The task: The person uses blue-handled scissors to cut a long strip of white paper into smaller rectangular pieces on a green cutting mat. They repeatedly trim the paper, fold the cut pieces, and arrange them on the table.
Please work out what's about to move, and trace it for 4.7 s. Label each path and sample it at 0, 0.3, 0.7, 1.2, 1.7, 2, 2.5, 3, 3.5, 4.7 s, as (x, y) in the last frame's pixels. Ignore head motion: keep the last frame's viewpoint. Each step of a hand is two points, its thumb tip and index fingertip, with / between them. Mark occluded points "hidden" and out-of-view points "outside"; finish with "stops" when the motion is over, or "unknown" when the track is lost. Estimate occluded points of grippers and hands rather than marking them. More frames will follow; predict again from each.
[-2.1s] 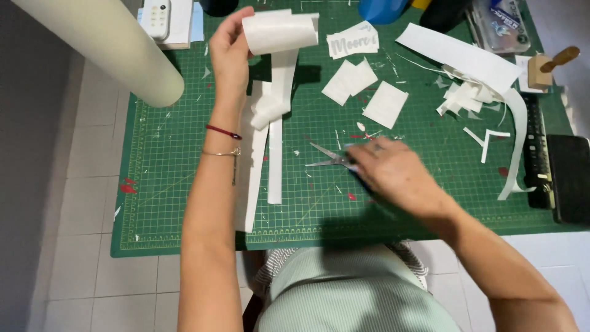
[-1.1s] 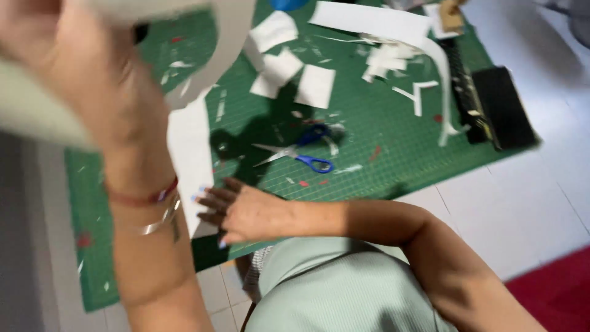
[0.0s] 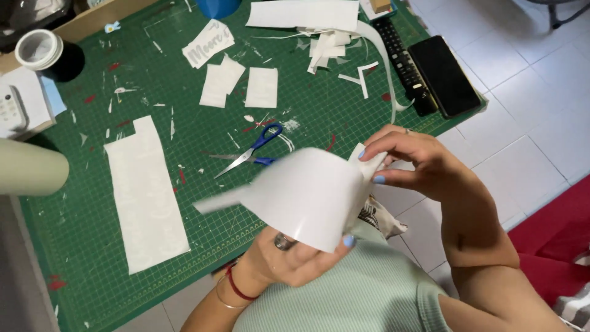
curled white paper bundle: (312, 196) (320, 197) (333, 159) (306, 159) (302, 148) (316, 126) (315, 125) (315, 121) (315, 120) (330, 89)
long white paper offcut: (304, 14) (304, 14) (304, 14) (304, 14) (304, 14) (304, 14) (288, 10) (282, 12) (289, 15) (307, 20)
pile of white paper scraps: (327, 46) (327, 46) (327, 46) (327, 46) (327, 46) (327, 46) (316, 54) (312, 55) (316, 56) hidden
left hand: (342, 243)/(346, 240) (315, 263)/(331, 257) (323, 218)/(279, 152) (275, 168)/(288, 134) (298, 146)/(298, 133) (310, 124)/(305, 109) (310, 123)/(305, 108) (308, 122)/(303, 106) (308, 118)/(305, 109) (322, 63)/(332, 71)
right hand: (375, 178)/(365, 160) (388, 172)/(376, 138) (378, 133)/(375, 95) (331, 141)/(334, 112) (352, 72)/(347, 58) (336, 10)/outside (318, 44)/(334, 27) (314, 43)/(328, 20) (333, 47)/(328, 23) (332, 81)/(340, 72)

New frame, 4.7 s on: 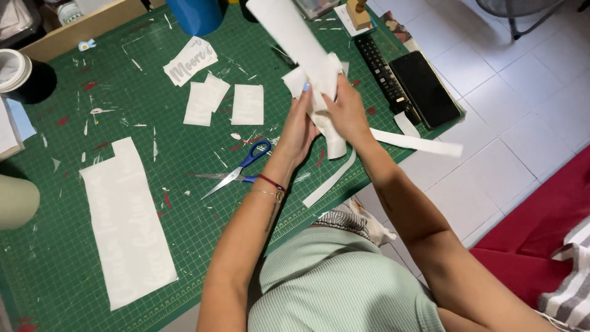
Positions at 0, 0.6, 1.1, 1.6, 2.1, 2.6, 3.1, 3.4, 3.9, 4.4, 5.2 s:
curled white paper bundle: (318, 103) (309, 112) (311, 113) (299, 111) (296, 109) (293, 108) (294, 110) (294, 111) (301, 111) (303, 111) (305, 108)
long white paper offcut: (293, 37) (303, 46) (312, 50) (289, 46) (281, 39) (272, 34) (274, 38) (275, 38) (281, 40) (282, 38) (282, 35)
small white paper strips: (339, 105) (339, 105) (339, 105) (339, 105) (355, 63) (342, 51) (345, 69) (342, 69) (338, 68) (338, 74) (320, 79)
left hand: (310, 79)/(319, 85) (313, 100)/(296, 84) (305, 103)/(293, 86) (293, 104)/(281, 86) (288, 101)/(278, 84) (284, 101)/(275, 89) (287, 103)/(277, 87) (289, 104)/(280, 90) (294, 104)/(286, 86) (297, 103)/(287, 87) (301, 101)/(299, 85)
right hand: (320, 96)/(327, 86) (311, 115)/(306, 98) (414, 109)/(406, 103) (337, 119)/(341, 106) (320, 101)/(337, 60) (285, 57)/(272, 40) (330, 72)/(322, 61) (312, 71)/(292, 64) (351, 53)/(348, 43) (342, 79)/(332, 61) (315, 85)/(312, 83)

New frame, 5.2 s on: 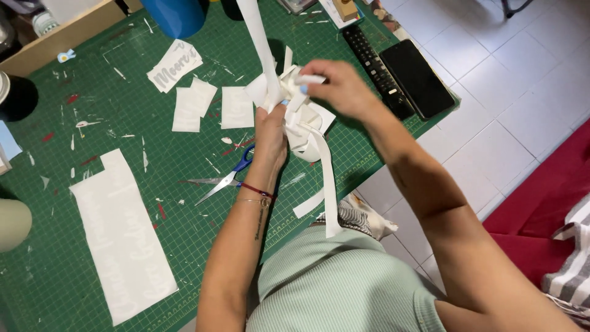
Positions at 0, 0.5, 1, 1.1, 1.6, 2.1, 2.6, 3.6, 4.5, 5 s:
curled white paper bundle: (293, 111) (293, 109) (285, 106) (280, 105) (279, 105) (283, 108) (282, 108) (286, 110) stops
long white paper offcut: (259, 42) (265, 42) (252, 41) (247, 40) (248, 40) (258, 44) (256, 45) (262, 53) (269, 64) (279, 61)
left hand: (288, 104)/(285, 87) (290, 109)/(284, 98) (279, 108)/(271, 98) (273, 108)/(265, 104) (269, 109)/(264, 105) (276, 110)/(269, 104) (275, 109)/(270, 103) (281, 107)/(265, 102) (286, 106)/(284, 90) (280, 104)/(277, 96)
right hand: (302, 87)/(299, 85) (305, 94)/(288, 85) (305, 73)/(294, 67) (319, 58)/(305, 49) (327, 75)/(304, 70) (315, 82)/(318, 81) (320, 93)/(306, 80) (381, 172)/(374, 170) (311, 86)/(294, 71) (321, 209)/(311, 197)

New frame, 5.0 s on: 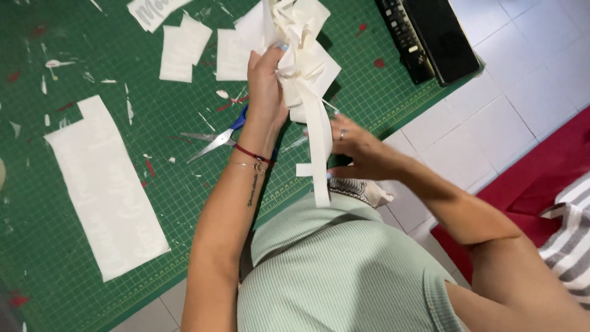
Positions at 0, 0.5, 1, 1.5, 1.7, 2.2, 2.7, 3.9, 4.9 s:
curled white paper bundle: (293, 55) (313, 66) (311, 63) (309, 67) (313, 73) (350, 40) (354, 61) (336, 48) (350, 77)
long white paper offcut: outside outside outside outside (346, 16) outside outside hidden hidden
left hand: (285, 51)/(282, 41) (304, 64)/(294, 60) (308, 68)/(294, 37) (303, 62)/(298, 38) (301, 68)/(305, 51) (315, 59)/(292, 8) (374, 120)/(366, 38) (330, 92)/(330, 72) (325, 68)/(331, 59)
right hand: (324, 175)/(313, 162) (346, 95)/(338, 87) (325, 104)/(334, 56) (306, 87)/(330, 19) (300, 89)/(324, 30) (344, 42)/(353, 27) (339, 66)/(345, 60) (349, 56)/(320, 21) (352, 85)/(341, 80)

